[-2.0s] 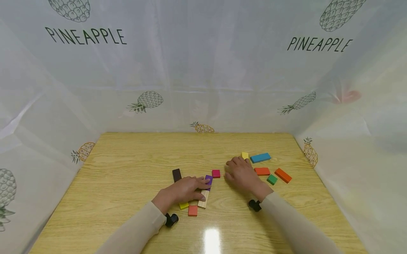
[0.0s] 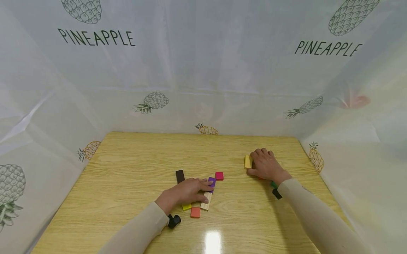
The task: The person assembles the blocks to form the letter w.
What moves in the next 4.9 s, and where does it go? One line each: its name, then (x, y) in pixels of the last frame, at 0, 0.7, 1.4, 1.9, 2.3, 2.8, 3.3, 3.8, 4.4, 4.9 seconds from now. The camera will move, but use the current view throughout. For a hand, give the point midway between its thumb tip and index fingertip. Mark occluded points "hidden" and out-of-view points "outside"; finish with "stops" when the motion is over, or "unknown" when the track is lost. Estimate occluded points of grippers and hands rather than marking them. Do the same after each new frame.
pale yellow rectangular block: (248, 162) (233, 178) (229, 186) stops
right hand: (251, 164) (236, 181) (231, 188) (231, 188) (231, 188) (237, 181) (256, 175) (269, 177) (268, 177) (267, 181)

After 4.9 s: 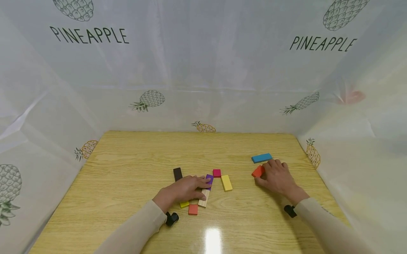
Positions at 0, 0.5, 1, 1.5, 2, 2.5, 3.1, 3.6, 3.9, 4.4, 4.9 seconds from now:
coral red rectangular block: (258, 172) (254, 174) (247, 182) (242, 196) (237, 200) (236, 200) (232, 199) stops
right hand: (264, 177) (258, 176) (251, 185) (243, 198) (239, 203) (238, 204) (234, 203) (235, 203) (239, 199) (247, 196) (249, 196)

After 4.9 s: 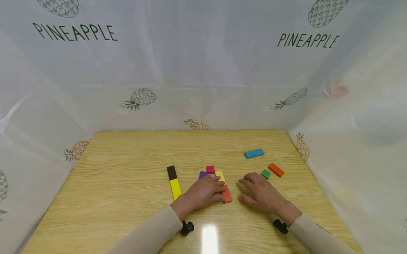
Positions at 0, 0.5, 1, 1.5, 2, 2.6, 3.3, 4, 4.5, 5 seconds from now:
green square block: (266, 174) (266, 174) (266, 174) (266, 174) (266, 174) (266, 174) (265, 174) (265, 174) (255, 179) (245, 189)
right hand: (241, 191) (241, 191) (242, 191) (242, 190) (240, 191) (243, 186) (266, 177) (270, 177) (261, 183) (249, 192)

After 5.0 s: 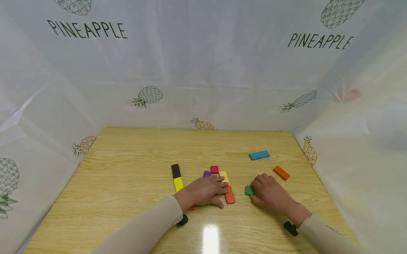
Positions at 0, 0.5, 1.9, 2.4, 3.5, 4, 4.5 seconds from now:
green square block: (249, 190) (244, 201) (241, 206) stops
right hand: (254, 194) (247, 204) (242, 209) (253, 182) (263, 159) (263, 160) (259, 159)

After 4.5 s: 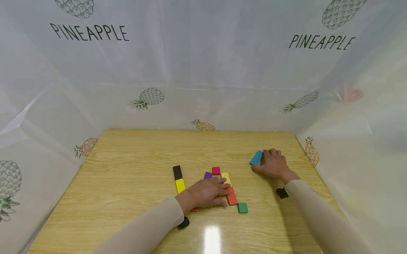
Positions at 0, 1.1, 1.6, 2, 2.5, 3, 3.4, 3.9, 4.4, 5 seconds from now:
long blue block: (256, 158) (258, 172) (252, 182) (250, 189) stops
right hand: (261, 160) (263, 175) (257, 185) (254, 192) (253, 193) (253, 194) (253, 193) (262, 183) (283, 174) (292, 182)

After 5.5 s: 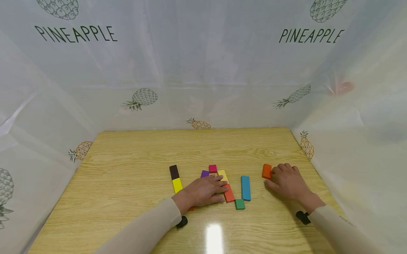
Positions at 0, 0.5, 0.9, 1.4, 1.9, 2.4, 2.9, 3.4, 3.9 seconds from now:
orange rectangular block: (267, 171) (266, 171) (267, 171) (266, 169) (261, 166) (251, 165) (245, 165) (245, 168) (244, 169)
right hand: (274, 180) (271, 174) (272, 175) (272, 173) (267, 169) (256, 168) (249, 167) (249, 168) (249, 170)

